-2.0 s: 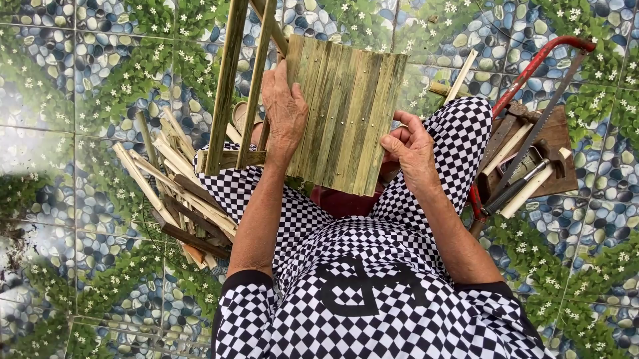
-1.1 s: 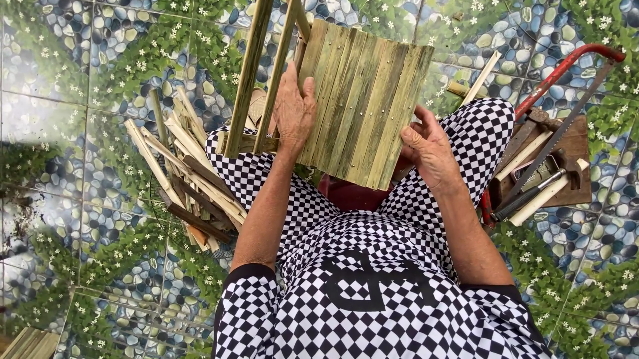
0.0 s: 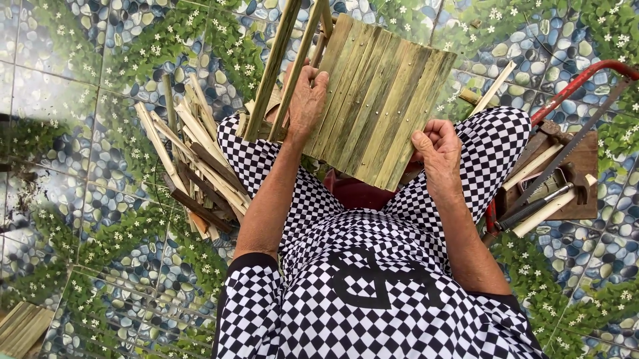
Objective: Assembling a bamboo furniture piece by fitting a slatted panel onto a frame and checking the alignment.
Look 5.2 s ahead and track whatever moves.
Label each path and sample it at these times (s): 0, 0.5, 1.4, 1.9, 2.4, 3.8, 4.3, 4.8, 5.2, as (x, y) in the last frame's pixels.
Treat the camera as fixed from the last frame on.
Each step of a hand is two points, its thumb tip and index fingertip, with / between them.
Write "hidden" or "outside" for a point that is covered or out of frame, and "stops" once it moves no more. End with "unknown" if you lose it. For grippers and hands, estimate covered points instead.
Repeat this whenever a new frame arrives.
slatted bamboo panel: (377, 102) (401, 93) (410, 133) (387, 120) (372, 117) (377, 108) (379, 105) (373, 102) (373, 102)
left hand: (324, 75)/(322, 82) (336, 77)/(338, 73) (403, 226)/(425, 205) (430, 205)/(436, 164) (431, 192)/(417, 155) (329, 100)/(318, 70) (319, 85)/(324, 65) (307, 83)/(309, 64) (313, 78)/(311, 59)
right hand: (415, 131)/(423, 129) (445, 128)/(448, 116) (372, 66)/(381, 71) (325, 103)/(333, 102) (312, 109)/(318, 108) (423, 117)/(436, 108) (412, 128)/(429, 116) (406, 122)/(423, 108) (409, 121)/(422, 108)

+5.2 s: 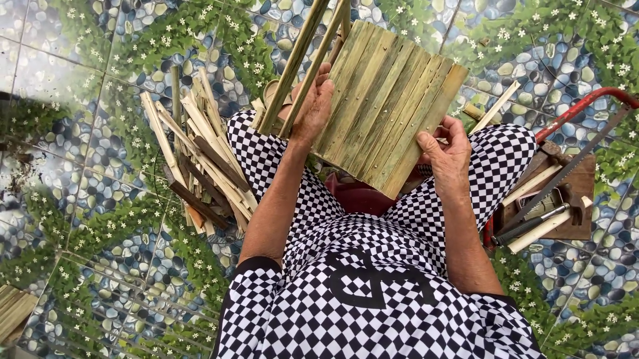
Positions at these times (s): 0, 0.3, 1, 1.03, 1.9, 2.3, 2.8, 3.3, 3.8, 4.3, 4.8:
slatted bamboo panel: (386, 110) (409, 117) (434, 125) (431, 124) (379, 119) (378, 117) (391, 118) (385, 111) (384, 112) (386, 114) (411, 120)
bamboo chair frame: (319, 62) (319, 62) (319, 62) (319, 62) (319, 62) (319, 62) (319, 62) (319, 55) (317, 58) (322, 62) (346, 68)
left hand: (328, 81)/(328, 63) (346, 95)/(345, 78) (392, 238)/(421, 208) (395, 241)/(425, 205) (440, 213)/(439, 167) (385, 170)/(401, 164) (349, 97)/(332, 69) (341, 91)/(328, 64) (337, 93)/(326, 72) (333, 83)/(325, 70) (352, 91)/(341, 75)
right hand: (422, 131)/(435, 119) (459, 133)/(468, 118) (402, 74)/(411, 80) (389, 77)/(401, 79) (324, 122)/(326, 102) (319, 117)/(319, 100) (433, 133)/(445, 122) (421, 125)/(445, 108) (423, 116)/(450, 101) (429, 124)/(439, 114) (457, 132)/(464, 124)

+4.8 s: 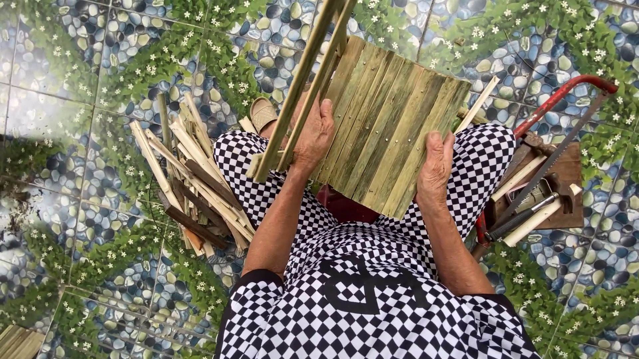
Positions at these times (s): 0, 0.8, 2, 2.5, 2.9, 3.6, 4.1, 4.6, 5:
slatted bamboo panel: (389, 128) (378, 122) (371, 124) (348, 120) (333, 113) (321, 99) (306, 76) (300, 66) (301, 69)
bamboo chair frame: (319, 85) (315, 88) (307, 79) (268, 79) (243, 73) (224, 69) (214, 54) (208, 48) (210, 48)
left hand: (330, 105)/(318, 90) (332, 102)/(327, 85) (331, 94)/(311, 80) (302, 83)/(293, 78) (286, 76)/(287, 79) (277, 65)/(280, 75) (275, 50)/(272, 64) (272, 49)/(261, 63) (273, 49)/(267, 63)
right hand: (434, 136)/(442, 127) (418, 129)/(444, 113) (421, 133)/(419, 126) (388, 123)/(387, 118) (367, 113)/(387, 112) (349, 91)/(378, 94) (339, 57)/(369, 69) (335, 50)/(362, 63) (351, 56)/(357, 62)

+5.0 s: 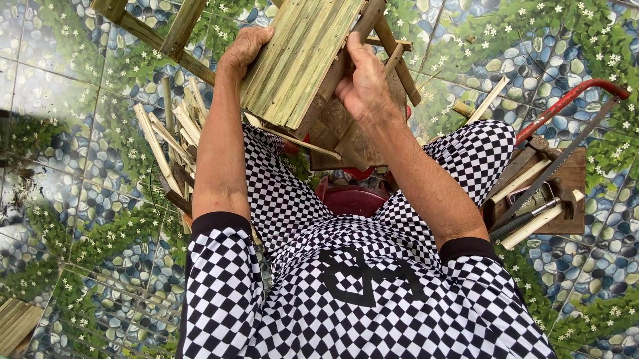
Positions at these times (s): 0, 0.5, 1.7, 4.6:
slatted bamboo panel: (303, 49) (302, 50) (315, 61) (363, 41)
bamboo chair frame: (210, 22) (209, 23) (213, 26) (428, 92)
left hand: (275, 28)/(269, 43) (274, 28)/(270, 43) (278, 28)/(283, 42) unknown
right hand: (353, 35)/(360, 44) (366, 43)/(354, 38) (366, 62)/(356, 58) (386, 79)/(383, 87)

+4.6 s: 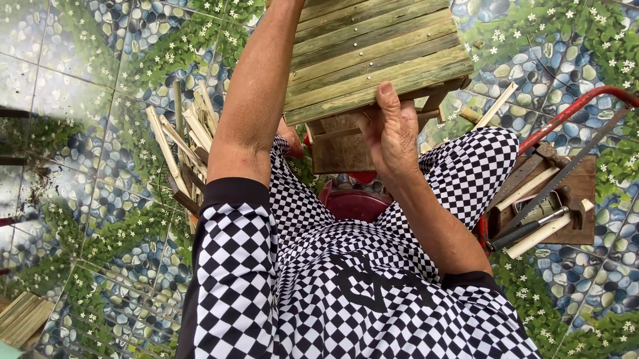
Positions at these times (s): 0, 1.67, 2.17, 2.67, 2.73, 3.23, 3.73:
slatted bamboo panel: (367, 52) (371, 51) (372, 64) (379, 94) (377, 99) (379, 116) (382, 117)
bamboo chair frame: (431, 102) (438, 99) (433, 116) (270, 21) (269, 23) (304, 26) (320, 31)
right hand: (389, 89)/(387, 96) (380, 90)/(383, 90) (384, 117)/(390, 107) (388, 170)/(396, 142) (386, 177)/(397, 147) (383, 194)/(396, 218) (385, 196)/(392, 217)

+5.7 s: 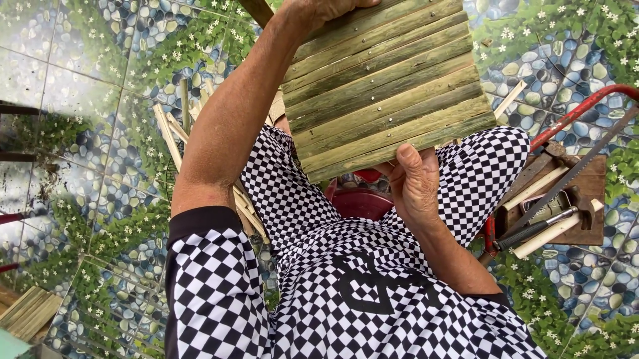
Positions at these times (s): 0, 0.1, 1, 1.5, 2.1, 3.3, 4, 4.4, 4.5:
slatted bamboo panel: (381, 86) (382, 88) (387, 105) (371, 110) (318, 118) (308, 113) (314, 107) (306, 99) (307, 99)
bamboo chair frame: (258, 12) (258, 12) (301, 6) (297, 17) (251, 16) (242, 1) outside outside outside
right hand: (406, 157)/(408, 141) (401, 153)/(401, 158) (400, 179)/(405, 206) (373, 196)/(383, 207) (312, 221)/(315, 209) (302, 207)/(315, 183) (305, 190)/(328, 160) (296, 175)/(315, 151) (297, 175)/(314, 149)

